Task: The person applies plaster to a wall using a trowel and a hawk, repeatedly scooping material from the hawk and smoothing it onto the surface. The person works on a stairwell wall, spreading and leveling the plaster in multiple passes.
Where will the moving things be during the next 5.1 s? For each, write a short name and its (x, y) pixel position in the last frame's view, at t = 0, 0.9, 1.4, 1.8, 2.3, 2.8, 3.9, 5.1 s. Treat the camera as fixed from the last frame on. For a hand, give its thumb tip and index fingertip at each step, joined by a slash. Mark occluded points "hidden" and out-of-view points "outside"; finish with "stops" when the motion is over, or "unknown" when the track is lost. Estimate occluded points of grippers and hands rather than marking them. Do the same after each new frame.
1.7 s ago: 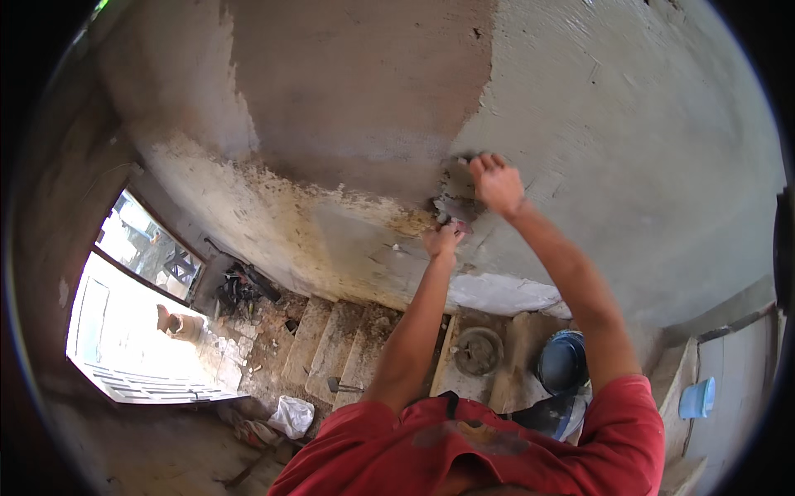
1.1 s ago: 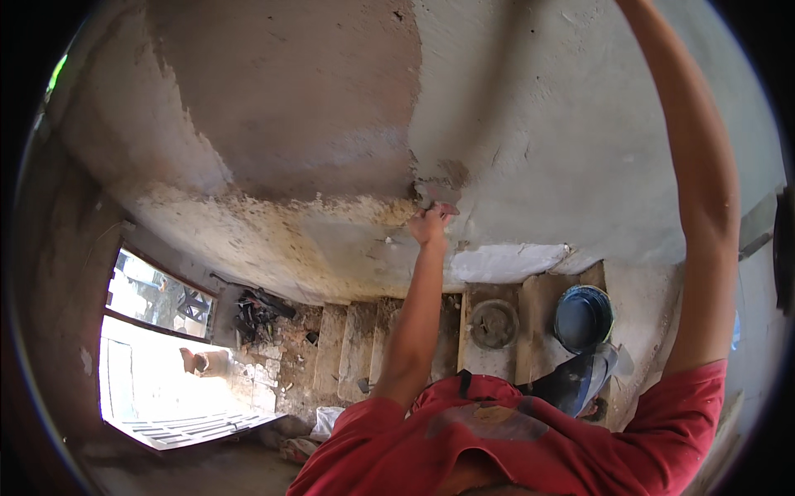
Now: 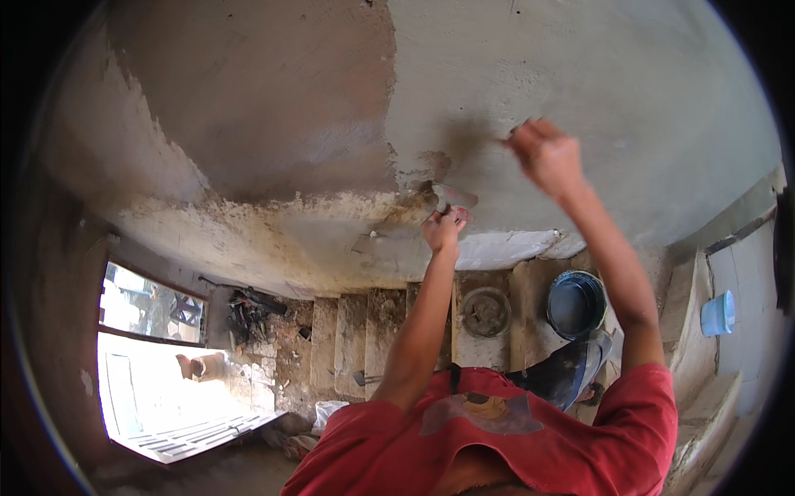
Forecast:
red plastic scraper (hawk): (455, 201) (426, 216) (433, 203) (417, 219) (423, 231) (450, 314) (460, 311) (471, 302)
metal plastering trowel: (501, 141) (423, 189) (459, 125) (405, 197) (490, 84) (562, 277) (502, 329) (489, 319)
left hand: (452, 207)/(452, 206) (429, 211)/(429, 206) (432, 216)/(431, 214) (422, 223)/(422, 221) (421, 241)/(421, 239) (445, 322)/(445, 325) (456, 312)/(455, 313) (473, 310)/(468, 312)
right hand: (518, 144)/(520, 143) (442, 207)/(439, 203) (481, 132)/(484, 137) (419, 201)/(418, 197) (508, 89)/(516, 86) (569, 287)/(569, 274) (500, 335)/(501, 334) (492, 321)/(491, 317)

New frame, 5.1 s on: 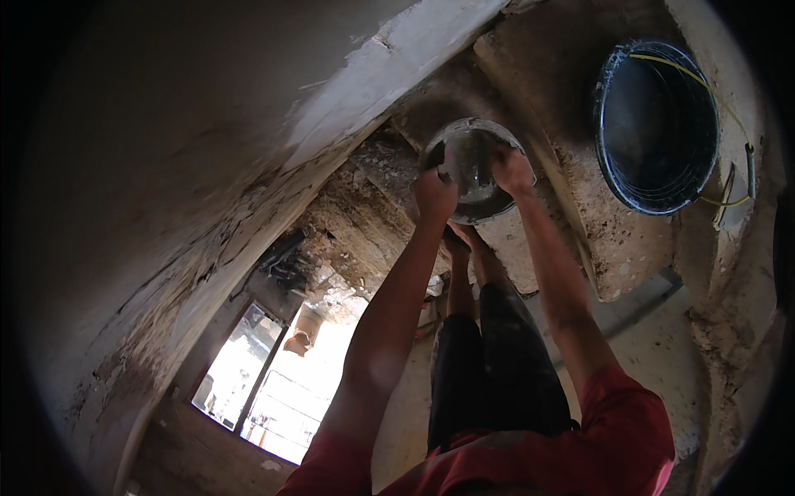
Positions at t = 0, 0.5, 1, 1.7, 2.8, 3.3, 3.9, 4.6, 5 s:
red plastic scraper (hawk): (437, 161) (458, 166) (471, 192) (485, 199) (105, 468) hidden hidden hidden hidden
metal plastering trowel: (488, 155) (479, 170) (499, 195) (595, 248) hidden hidden hidden hidden hidden
left hand: (449, 177)/(444, 178) (451, 175)/(450, 170) (464, 196)/(471, 190) (468, 217)/(484, 211) (110, 475)/(101, 463) unknown
right hand: (494, 158)/(491, 146) (489, 179)/(490, 170) (519, 238)/(516, 217) (603, 295)/(616, 279) unknown

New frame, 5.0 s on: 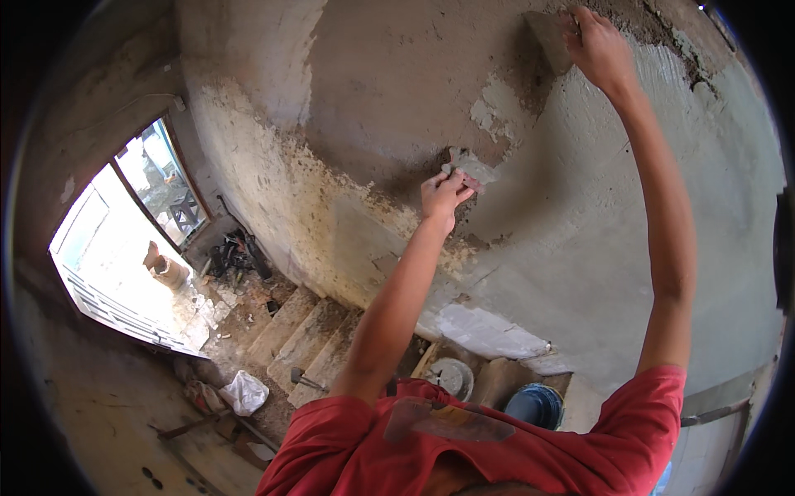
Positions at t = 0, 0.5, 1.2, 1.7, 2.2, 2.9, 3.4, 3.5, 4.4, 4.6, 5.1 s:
red plastic scraper (hawk): (470, 170) (462, 168) (470, 173) (455, 189) (464, 174) (472, 194) (470, 190) (472, 191) (492, 203) (478, 205) (442, 186)
metal plastering trowel: (549, 38) (466, 174) (519, 71) (456, 158) (524, 51) (475, 185) (548, 69) (565, 39) (559, 122) (599, 46) (444, 151)
left hand: (459, 168)/(461, 171) (455, 172)/(463, 172) (455, 174)/(460, 177) (449, 181)/(452, 184) (450, 176)/(453, 178) (471, 190)/(471, 191) (471, 184)/(472, 188) (469, 186)/(470, 190) (489, 197)/(491, 203) (472, 201)/(475, 205) (436, 177)/(438, 179)
right hand: (570, 26)/(570, 5) (484, 189)/(483, 183) (534, 71)/(541, 62) (465, 164)/(468, 160) (539, 47)/(541, 41) (497, 195)/(496, 190) (558, 70)/(564, 65) (575, 41)/(580, 36) (572, 127)/(572, 120) (618, 49)/(621, 41) (455, 157)/(456, 154)

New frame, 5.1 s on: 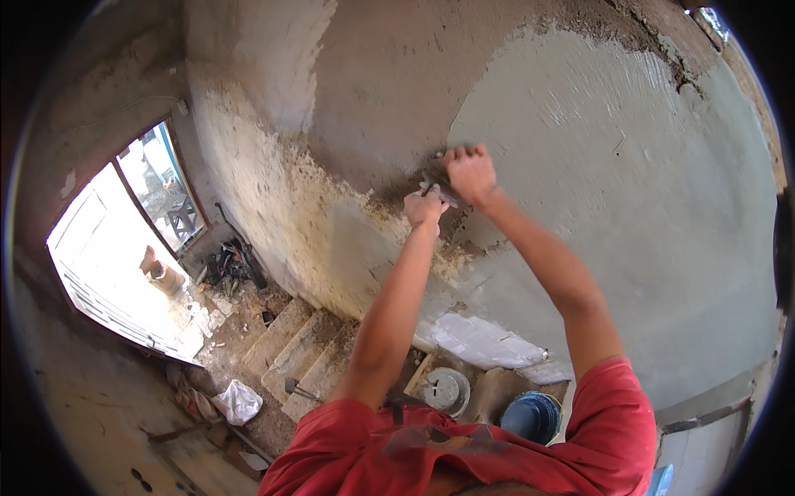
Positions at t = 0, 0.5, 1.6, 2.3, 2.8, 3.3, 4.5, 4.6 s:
red plastic scraper (hawk): (440, 193) (453, 180) (478, 182) (469, 185) (490, 235) (454, 274) (434, 380) (434, 381)
metal plastering trowel: (442, 159) (532, 22) (532, 83) (646, 60) (630, 123) (687, 224) (451, 402) (450, 401)
left hand: (434, 184)/(437, 187) (450, 170)/(448, 173) (478, 172)/(477, 178) (474, 180)/(475, 189) (492, 226)/(492, 231) (450, 273)/(452, 278) (437, 389)/(430, 389) (436, 390)/(430, 389)
right hand: (453, 164)/(454, 161) (546, 26)/(553, 25) (537, 85)/(541, 80) (655, 52)/(657, 49) (636, 127)/(640, 120) (672, 269)/(684, 264) (447, 407)/(453, 404) (446, 406)/(452, 403)

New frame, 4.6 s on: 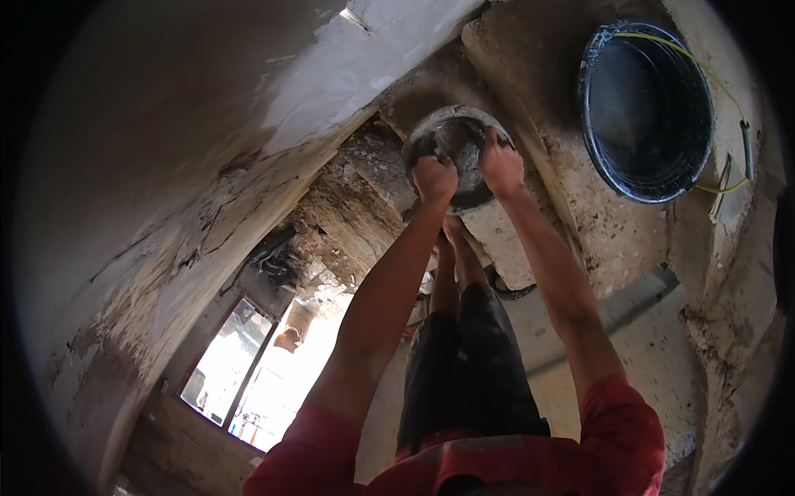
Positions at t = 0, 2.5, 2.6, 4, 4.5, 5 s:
red plastic scraper (hawk): (429, 150) (376, 211) (356, 214) (90, 442) (86, 445) (83, 440)
metal plastering trowel: (483, 134) (536, 196) (542, 186) hidden hidden hidden
left hand: (448, 156)/(442, 162) (355, 238)/(374, 223) (341, 248)/(361, 231) (96, 447)/(86, 438) (91, 454)/(79, 436) (92, 451)/(81, 430)
right hand: (488, 149)/(489, 133) (535, 201)/(534, 191) (536, 204)/(536, 194) unknown

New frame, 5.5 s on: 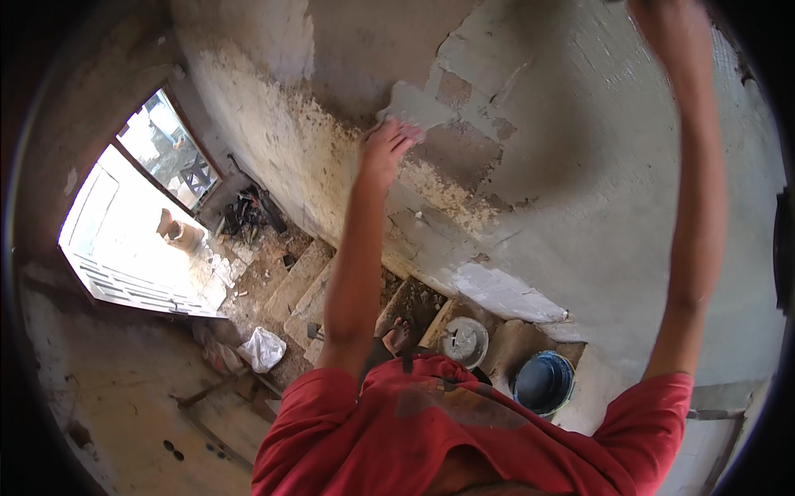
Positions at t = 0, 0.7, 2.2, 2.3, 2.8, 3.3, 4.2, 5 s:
red plastic scraper (hawk): (412, 109) (392, 186) (455, 151) (456, 145) (468, 109) (478, 112) (493, 118) (515, 47)
metal plastering trowel: (455, 77) (401, 159) (503, 72) (513, 42) outside outside hidden hidden
left hand: (390, 118)/(399, 120) (379, 189)/(387, 192) (446, 148)/(454, 149) (445, 146)/(453, 148) (453, 110)/(462, 112) (462, 111)/(471, 114) (482, 112)/(494, 118) (505, 45)/(507, 49)
right hand: (613, 8)/(616, 5) (420, 161)/(418, 152) (525, 92)/(524, 81) (544, 49)/(547, 43) unknown

